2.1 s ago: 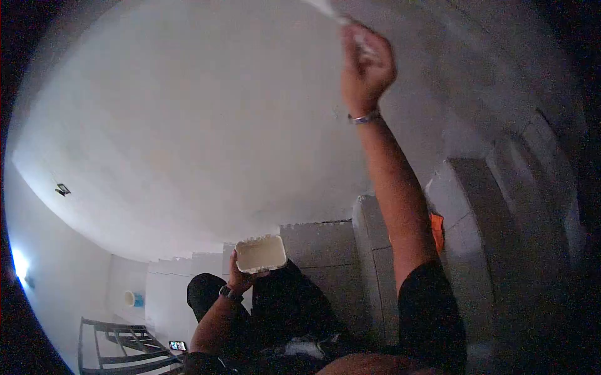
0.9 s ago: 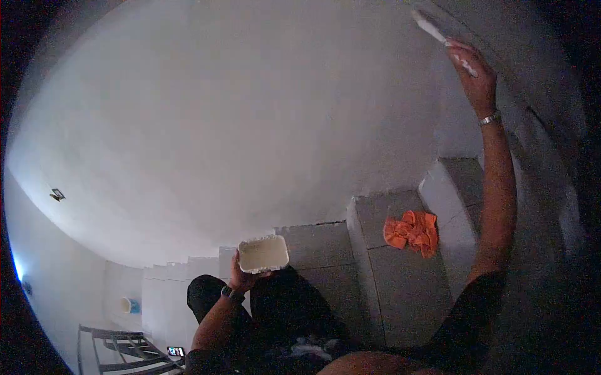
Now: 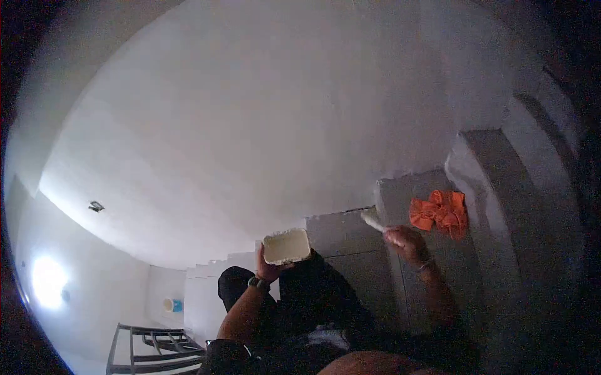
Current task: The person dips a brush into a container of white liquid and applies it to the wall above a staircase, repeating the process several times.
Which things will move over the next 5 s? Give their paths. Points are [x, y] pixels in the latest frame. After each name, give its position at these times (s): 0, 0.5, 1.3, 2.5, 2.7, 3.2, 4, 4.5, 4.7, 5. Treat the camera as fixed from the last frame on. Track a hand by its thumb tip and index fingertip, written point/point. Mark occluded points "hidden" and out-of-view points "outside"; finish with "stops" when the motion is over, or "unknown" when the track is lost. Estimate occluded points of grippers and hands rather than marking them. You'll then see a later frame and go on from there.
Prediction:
white paintbrush: [378, 226] [353, 217] [304, 225] [308, 222] [312, 222] [306, 222] [312, 221] [316, 216] [316, 216] [315, 223]
rectangular plastic paint container: [286, 247] [276, 234] [259, 218] [263, 215] [263, 215] [263, 219] [263, 219] [261, 215] [260, 195] [258, 203]
left hand: [261, 243]/[283, 237] [259, 237]/[271, 229] [243, 218]/[253, 214] [250, 217]/[259, 214] [252, 218]/[257, 213] [246, 220]/[258, 218] [246, 219]/[260, 216] [244, 215]/[255, 212] [242, 197]/[252, 192] [239, 201]/[254, 196]
right hand: [390, 242]/[390, 236] [370, 220]/[369, 216] [324, 219]/[318, 221] [326, 220]/[318, 222] [327, 220]/[320, 222] [326, 225]/[317, 227] [323, 227]/[318, 232] [329, 220]/[324, 226] [329, 223]/[327, 229] [326, 227]/[327, 233]

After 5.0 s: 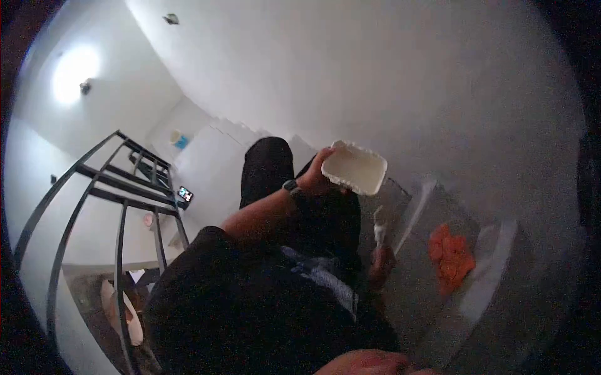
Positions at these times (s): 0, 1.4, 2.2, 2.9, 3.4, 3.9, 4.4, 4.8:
white paintbrush: [379, 232] [431, 217] [578, 225] hidden [541, 230] [528, 230] hidden [525, 238]
rectangular plastic paint container: [354, 169] [411, 195] [396, 189] [391, 188] [385, 186] stops
left hand: [335, 147]/[356, 154] [403, 171]/[414, 185] [383, 164]/[396, 177] [378, 164]/[390, 177] [369, 163]/[385, 178] [367, 163]/[384, 176] [370, 165]/[383, 174] [365, 166]/[378, 173]
right hand: [385, 249]/[378, 251] [440, 244]/[435, 242] [569, 247]/[566, 244] unknown

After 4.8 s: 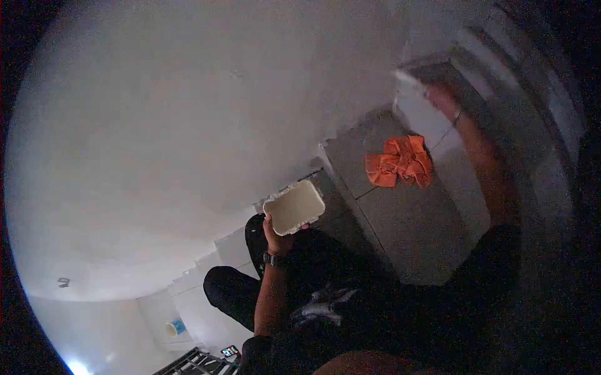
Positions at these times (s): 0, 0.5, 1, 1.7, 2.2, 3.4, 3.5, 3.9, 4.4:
white paintbrush: [410, 81] [403, 82] [416, 26] [411, 24] [417, 15] [344, 164] [320, 191] [305, 185] [298, 211]
right hand: [425, 84]/[423, 85] [421, 81]/[421, 81] [431, 51]/[428, 40] [429, 52]/[426, 46] [433, 33]/[431, 40] [368, 166]/[369, 162] [350, 193]/[347, 189] [331, 193]/[332, 187] [319, 216]/[316, 208]

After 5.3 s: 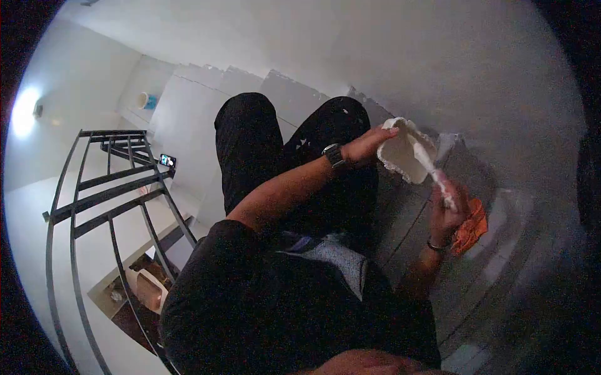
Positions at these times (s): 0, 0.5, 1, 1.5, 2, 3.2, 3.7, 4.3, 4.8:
white paintbrush: [425, 160] [424, 170] [568, 250] hidden hidden hidden hidden [575, 217] hidden
rectangular plastic paint container: [407, 150] [409, 152] [558, 232] [491, 199] [411, 170] [398, 165] [406, 164] hidden hidden
left hand: [397, 130]/[407, 134] [395, 130]/[405, 136] [569, 205]/[562, 210] [498, 182]/[497, 178] [400, 146]/[411, 157] [391, 139]/[398, 147] [401, 139]/[408, 145] unknown
right hand: [439, 185]/[441, 177] [444, 198]/[439, 189] [549, 284]/[556, 271] unknown

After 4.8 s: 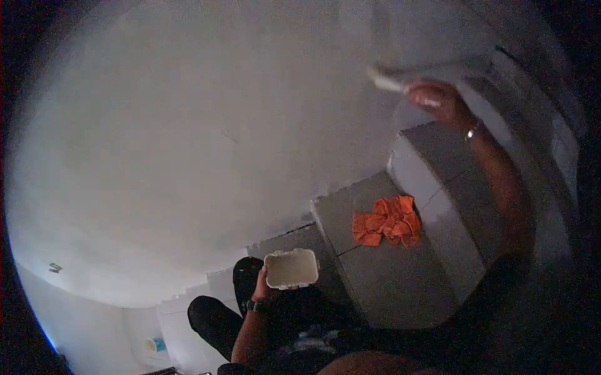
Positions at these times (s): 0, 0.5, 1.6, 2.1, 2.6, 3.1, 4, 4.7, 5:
white paintbrush: [396, 86] [414, 12] [405, 71] [394, 128] [404, 45] [431, 20] [411, 71] [305, 267] [280, 273]
right hand: [421, 97]/[414, 93] [440, 33]/[435, 24] [431, 84]/[422, 75] [412, 128]/[407, 125] [429, 66]/[424, 58] [444, 45]/[436, 35] [436, 93]/[431, 83] [330, 280]/[323, 271] [303, 280]/[291, 278]

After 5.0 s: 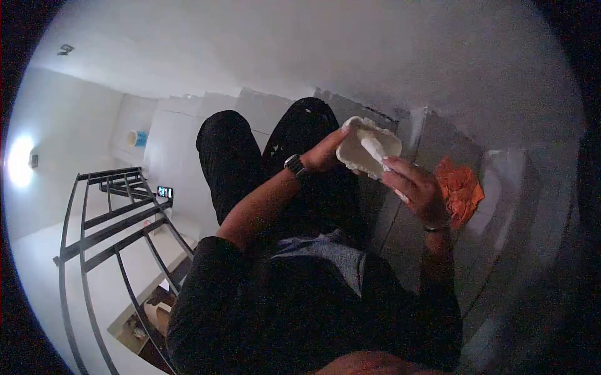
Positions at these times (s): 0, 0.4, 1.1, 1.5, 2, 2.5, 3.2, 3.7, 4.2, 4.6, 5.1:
white paintbrush: [378, 155] [382, 147] [399, 158] [494, 170] hidden hidden hidden hidden [562, 173] hidden hidden
rectangular plastic paint container: [368, 148] [368, 144] [371, 150] [458, 158] [397, 154] [344, 172] [342, 173] hidden hidden hidden [341, 172]
left hand: [349, 124]/[367, 127] [350, 122]/[366, 124] [352, 133]/[366, 135] [440, 126]/[457, 139] [376, 127]/[397, 132] [324, 149]/[344, 154] [322, 147]/[341, 152] unknown
right hand: [393, 184]/[392, 173] [393, 173]/[394, 164] [426, 179]/[420, 170] [504, 214]/[501, 195] unknown

